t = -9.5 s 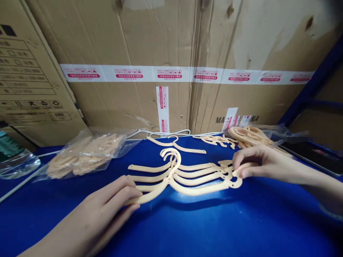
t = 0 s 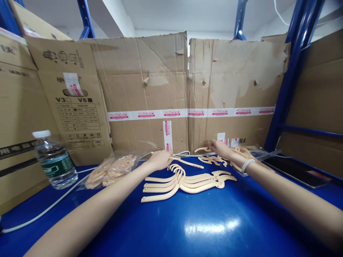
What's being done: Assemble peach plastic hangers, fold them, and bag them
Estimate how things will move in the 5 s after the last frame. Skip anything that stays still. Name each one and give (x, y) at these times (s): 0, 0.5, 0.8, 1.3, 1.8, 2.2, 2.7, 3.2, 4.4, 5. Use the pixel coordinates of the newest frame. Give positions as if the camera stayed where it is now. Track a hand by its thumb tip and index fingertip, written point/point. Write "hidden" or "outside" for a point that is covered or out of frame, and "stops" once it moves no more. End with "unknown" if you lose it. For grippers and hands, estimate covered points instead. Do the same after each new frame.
peach plastic hanger: (174, 158) (174, 177) (172, 180) (172, 179) (175, 185) (176, 186) (174, 182) (174, 183) (179, 186) (174, 180)
peach hooked hanger extension: (207, 149) (205, 162) (208, 169) (216, 162) (212, 167) (214, 169) (217, 172) (215, 172) (218, 170) (222, 167)
left hand: (172, 160)/(171, 156) (162, 185)/(162, 185) (160, 191)/(165, 189) (158, 190)/(164, 187) (157, 192)/(164, 191) (158, 193)/(165, 192) (160, 193)/(166, 190) (158, 192)/(165, 191) (161, 196)/(168, 195) (161, 194)/(165, 190)
right hand: (206, 147)/(206, 144) (213, 159)/(214, 163) (211, 171)/(210, 169) (210, 172)/(213, 175) (207, 178)/(209, 178) (208, 180)/(211, 180) (207, 185)/(212, 183) (207, 178)/(210, 181) (208, 177)/(212, 182) (211, 171)/(212, 166)

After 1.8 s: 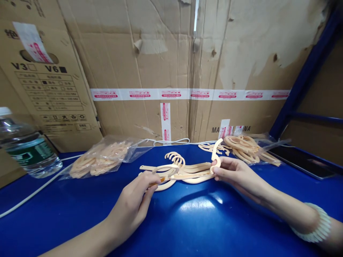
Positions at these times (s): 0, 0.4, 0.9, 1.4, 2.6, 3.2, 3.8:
peach plastic hanger: (174, 176) (175, 178) (173, 173) (173, 174) (179, 179) (173, 171) (181, 183)
peach hooked hanger extension: (215, 156) (217, 158) (221, 162) (217, 161) (222, 160) (226, 156) (230, 177)
left hand: (153, 185)/(162, 184) (153, 186)/(163, 185) (156, 186)/(163, 184) (154, 185)/(162, 184) (157, 189)/(166, 189) (157, 187)/(162, 183) (159, 193)/(164, 199)
right hand: (212, 170)/(213, 168) (213, 172)/(216, 171) (213, 178)/(218, 175) (212, 169)/(215, 172) (215, 169)/(217, 173) (219, 162)/(218, 156) (231, 174)/(232, 173)

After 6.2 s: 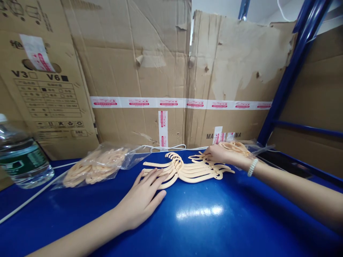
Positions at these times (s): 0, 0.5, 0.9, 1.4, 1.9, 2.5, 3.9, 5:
peach hooked hanger extension: hidden hidden hidden hidden hidden hidden (156, 196) (133, 177)
left hand: (163, 192)/(170, 175) (162, 190)/(170, 176) (163, 194)/(172, 189) (162, 195)/(171, 187) (162, 195)/(170, 186) (165, 212)/(177, 209) (172, 195)/(166, 204) (147, 177)/(146, 181)
right hand: (204, 159)/(203, 156) (200, 154)/(196, 152) (202, 165)/(196, 164) (196, 169)/(192, 159) (197, 180)/(189, 163) (206, 152)/(206, 151) (186, 198)/(182, 197) (181, 174)/(180, 161)

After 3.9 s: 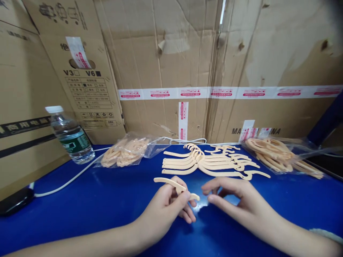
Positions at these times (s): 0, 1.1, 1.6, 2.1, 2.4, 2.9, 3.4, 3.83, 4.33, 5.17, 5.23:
peach plastic hanger: (198, 166) (198, 166) (197, 164) (202, 162) (211, 168) (219, 169) (221, 173) (219, 179) (213, 162) (201, 182) (200, 181)
peach hooked hanger extension: (251, 175) (251, 175) (257, 178) (264, 181) hidden hidden hidden hidden hidden (278, 196) (277, 196)
peach hooked hanger extension: (178, 187) (156, 167) (155, 167) (153, 169) (153, 168) (157, 168) (158, 168) (155, 168) (152, 169) hidden hidden
left hand: (195, 189)/(187, 196) (168, 167)/(167, 170) (170, 169)/(167, 172) (170, 170)/(165, 174) (169, 168)/(164, 173) (170, 169)/(164, 173) (171, 169)/(165, 174) (171, 172)/(162, 176) (169, 168)/(163, 169) unknown
right hand: (210, 195)/(204, 193) (201, 168)/(200, 155) (219, 175)/(214, 173) (221, 175)/(221, 178) (230, 174)/(224, 168) (234, 174)/(227, 171) (236, 176)/(227, 171) (238, 182)/(226, 177) (231, 181)/(229, 173) (226, 192)/(222, 201) (226, 192)/(222, 200)

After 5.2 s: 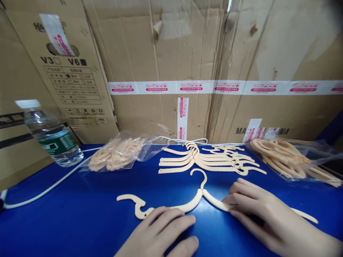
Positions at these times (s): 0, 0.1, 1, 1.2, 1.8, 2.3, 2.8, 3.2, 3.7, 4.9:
peach plastic hanger: (202, 192) (201, 191) (200, 179) stops
peach hooked hanger extension: (295, 212) (294, 212) (259, 184) (260, 184) (258, 181) stops
peach hooked hanger extension: hidden hidden (140, 192) (141, 190) (144, 183) (140, 181) stops
right hand: (233, 207)/(228, 216) (233, 207)/(228, 215) (255, 180)/(249, 178) (255, 187)/(255, 186) (256, 182)/(253, 181) (254, 180)/(251, 178) (249, 155)/(247, 155) (233, 150)/(236, 150) (231, 152)/(232, 149) (169, 200)/(182, 210)

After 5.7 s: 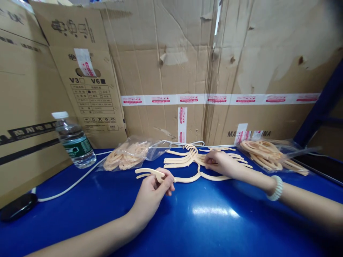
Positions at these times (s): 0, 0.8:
peach plastic hanger: (194, 159) (214, 158)
left hand: (177, 174)/(173, 182) (171, 172)/(167, 177)
right hand: (207, 166)/(206, 167) (223, 164)/(219, 163)

